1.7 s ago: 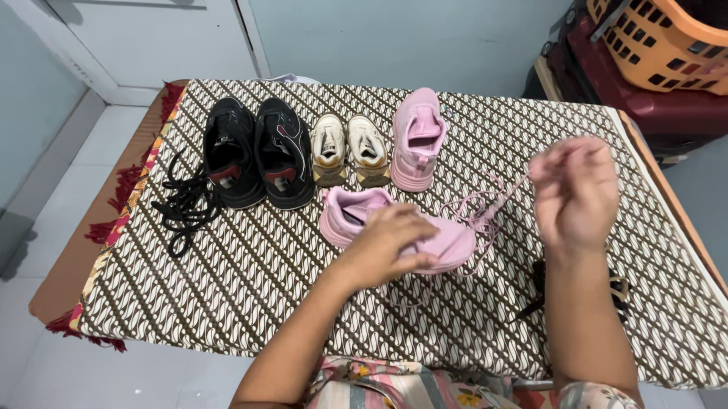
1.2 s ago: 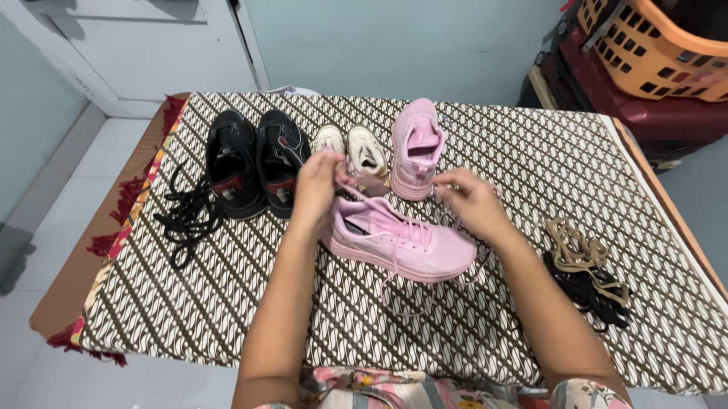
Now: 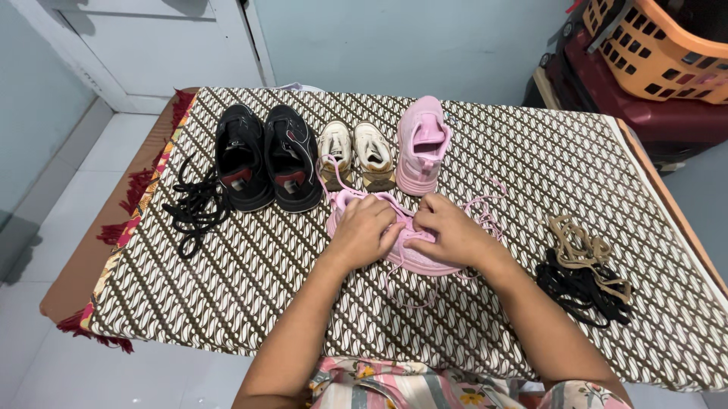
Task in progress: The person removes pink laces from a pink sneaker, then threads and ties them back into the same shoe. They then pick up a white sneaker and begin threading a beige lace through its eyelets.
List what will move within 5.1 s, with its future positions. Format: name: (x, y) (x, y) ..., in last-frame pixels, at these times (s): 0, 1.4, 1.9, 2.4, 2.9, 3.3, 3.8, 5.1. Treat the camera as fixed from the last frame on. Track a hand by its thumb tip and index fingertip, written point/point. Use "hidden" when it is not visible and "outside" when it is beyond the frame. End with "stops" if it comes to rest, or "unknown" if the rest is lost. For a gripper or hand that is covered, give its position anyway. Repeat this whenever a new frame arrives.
pink sneaker: (403, 241) (401, 238) (401, 242) (408, 248) (412, 268) (412, 265) (408, 265) (412, 272)
pink shoelace: (406, 239) (402, 247) (402, 247) (424, 242) (402, 259) (397, 283) (401, 282) (424, 265)
left hand: (402, 226)/(393, 221) (398, 246)/(393, 238) (397, 246)/(392, 239) (409, 243)/(412, 223) (358, 213)/(368, 211) (363, 212)/(364, 189) (380, 238)/(382, 205) (382, 275)/(403, 233)
right hand: (409, 247)/(423, 231) (406, 236)/(411, 238) (411, 228)/(409, 234) (469, 254)/(457, 261) (419, 235)/(415, 227) (419, 244)/(408, 235) (418, 252)/(417, 244) (458, 218)/(459, 198)

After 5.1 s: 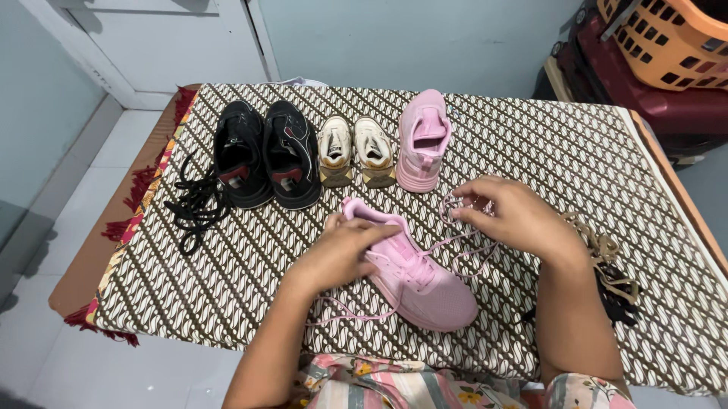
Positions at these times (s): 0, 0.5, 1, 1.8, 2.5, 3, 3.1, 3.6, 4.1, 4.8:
pink sneaker: (409, 270) (389, 229) (388, 249) (387, 253) (386, 254) (385, 252) (384, 253) (395, 246) (403, 225) (402, 225)
pink shoelace: (421, 264) (404, 222) (410, 235) (410, 236) (407, 233) (397, 235) (397, 236) (401, 253) (406, 241) (407, 240)
left hand: (379, 273)/(400, 231) (391, 252)/(387, 233) (383, 209)/(381, 202) (389, 225)/(389, 222) (398, 214)/(397, 199) (371, 206)/(371, 195) (378, 212)/(371, 190) (388, 221)/(393, 215) (388, 213)/(398, 207) (386, 215)/(395, 209)
right hand: (455, 216)/(456, 195) (441, 217)/(441, 202) (421, 223)/(424, 217) (416, 211)/(417, 225) (407, 222)/(410, 226) (406, 217)/(406, 219) (406, 219)/(404, 218) (418, 204)/(411, 190) (434, 183)/(423, 173) (441, 177)/(449, 157)

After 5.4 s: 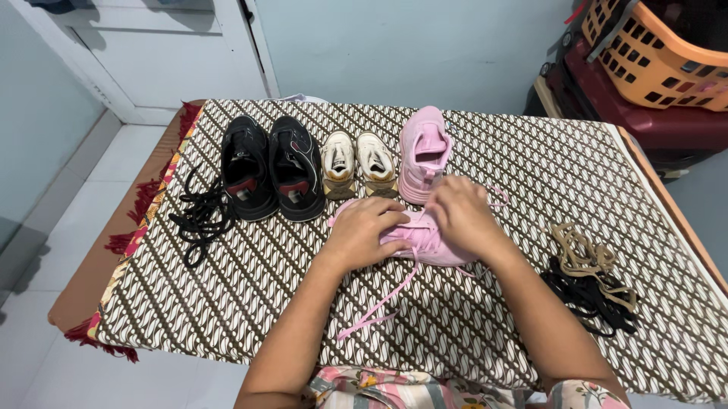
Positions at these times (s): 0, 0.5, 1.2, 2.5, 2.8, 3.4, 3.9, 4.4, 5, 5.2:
pink sneaker: (409, 236) (412, 235) (409, 238) (411, 238) (413, 240) (409, 236) (409, 243) (412, 250) (416, 252) (417, 261)
pink shoelace: (415, 248) (427, 229) (415, 249) (393, 250) (425, 219) (451, 210) (429, 224) (425, 241) (428, 250) (433, 252)
left hand: (409, 247)/(405, 221) (406, 238)/(405, 221) (401, 232)/(403, 222) (398, 222)/(403, 216) (393, 213)/(398, 192) (403, 259)/(395, 238) (400, 244)/(396, 232) (399, 246)/(400, 230) (403, 257)/(418, 244) (413, 267)/(416, 263)
right hand: (431, 207)/(435, 205) (523, 150)/(524, 154) (420, 225)/(420, 217) (416, 246)/(397, 239) (451, 200)/(438, 173) (418, 248)/(420, 239) (407, 266)/(426, 253) (422, 269)/(423, 266) (434, 273)/(429, 269) (449, 252)/(451, 255)

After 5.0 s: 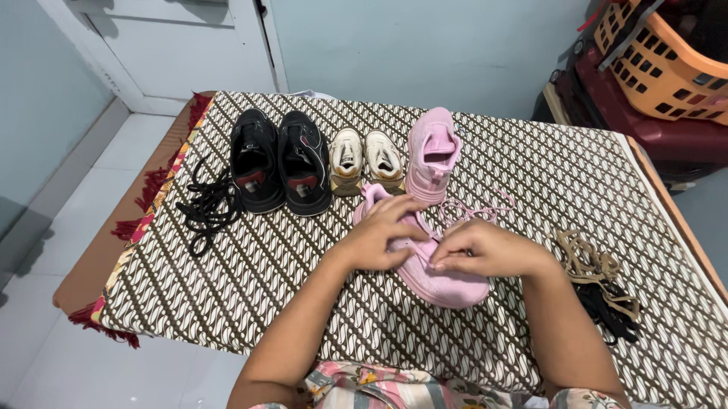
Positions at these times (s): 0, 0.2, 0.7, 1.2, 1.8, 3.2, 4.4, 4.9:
pink shoelace: (435, 248) (439, 250) (430, 245) (420, 249) (412, 258) (414, 242) (392, 211) (390, 209)
left hand: (408, 254)/(424, 242) (418, 265)/(421, 261) (417, 229)/(426, 225) (391, 265)/(379, 255) (380, 276)/(381, 285) (390, 204)/(390, 214) (422, 271)/(419, 267) (420, 268)/(419, 265)
right hand: (440, 271)/(435, 267) (456, 250)/(457, 254) (444, 272)/(436, 260) (451, 248)/(444, 245) (445, 242)/(436, 234) (456, 220)/(452, 219) (442, 280)/(447, 269) (444, 282)/(448, 261)

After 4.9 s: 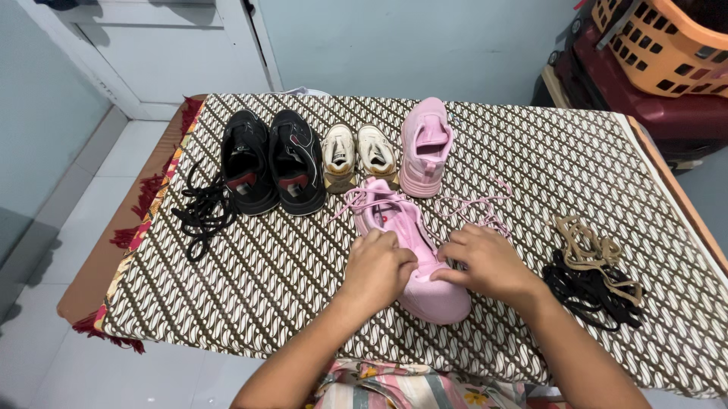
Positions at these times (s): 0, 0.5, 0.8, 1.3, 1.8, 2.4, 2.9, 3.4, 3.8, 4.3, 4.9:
pink shoelace: (381, 207) (436, 249) (431, 254) (435, 248) (441, 243) (443, 244) (447, 243) (458, 241) (435, 242) (447, 237) (460, 237)
left hand: (414, 265)/(413, 262) (436, 241)/(442, 236) (423, 254)/(427, 248) (418, 230)/(423, 232) (416, 230)/(419, 227) stops
right hand: (438, 278)/(442, 257) (450, 267)/(446, 262) (453, 266)/(447, 259) (459, 256)/(452, 255) (464, 236)/(457, 227) (451, 230)/(450, 231) (455, 221)/(451, 213) (493, 204)/(495, 205) (449, 238)/(440, 234) (467, 227)/(457, 207) (487, 211)/(483, 199)

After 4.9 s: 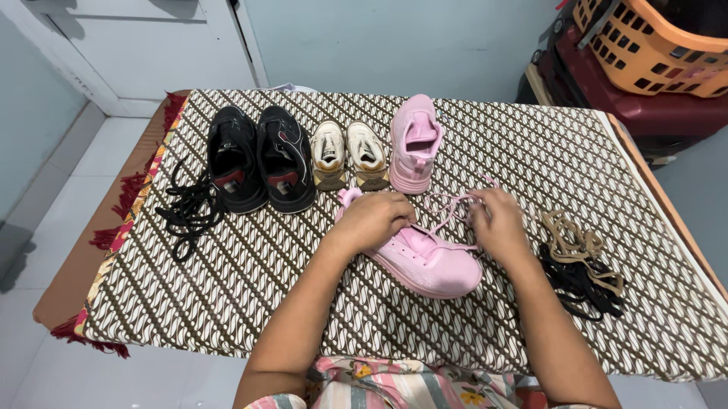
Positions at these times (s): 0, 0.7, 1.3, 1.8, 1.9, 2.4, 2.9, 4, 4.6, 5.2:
pink sneaker: (412, 248) (410, 247) (408, 248) (407, 248) (408, 248) (408, 249) (407, 240) (403, 233) stops
pink shoelace: (448, 232) (428, 233) (424, 236) (425, 238) (426, 237) (424, 241) (446, 213) (419, 237) (429, 234) (432, 230)
left hand: (407, 224)/(407, 222) (408, 223)/(408, 222) (420, 233)/(422, 229) (415, 233)/(420, 232) (417, 233)/(420, 232) (413, 238)/(418, 234) (415, 225)/(415, 223) (412, 231)/(401, 224) (409, 227)/(395, 221) (406, 225)/(392, 219)
right hand: (474, 206)/(471, 194) (438, 229)/(436, 228) (434, 235)/(435, 231) (431, 231)/(430, 230) (429, 231)/(429, 231) (426, 236)/(426, 239) (466, 203)/(464, 193) (413, 255)/(430, 241) (427, 252)/(442, 246) (446, 230)/(445, 233)

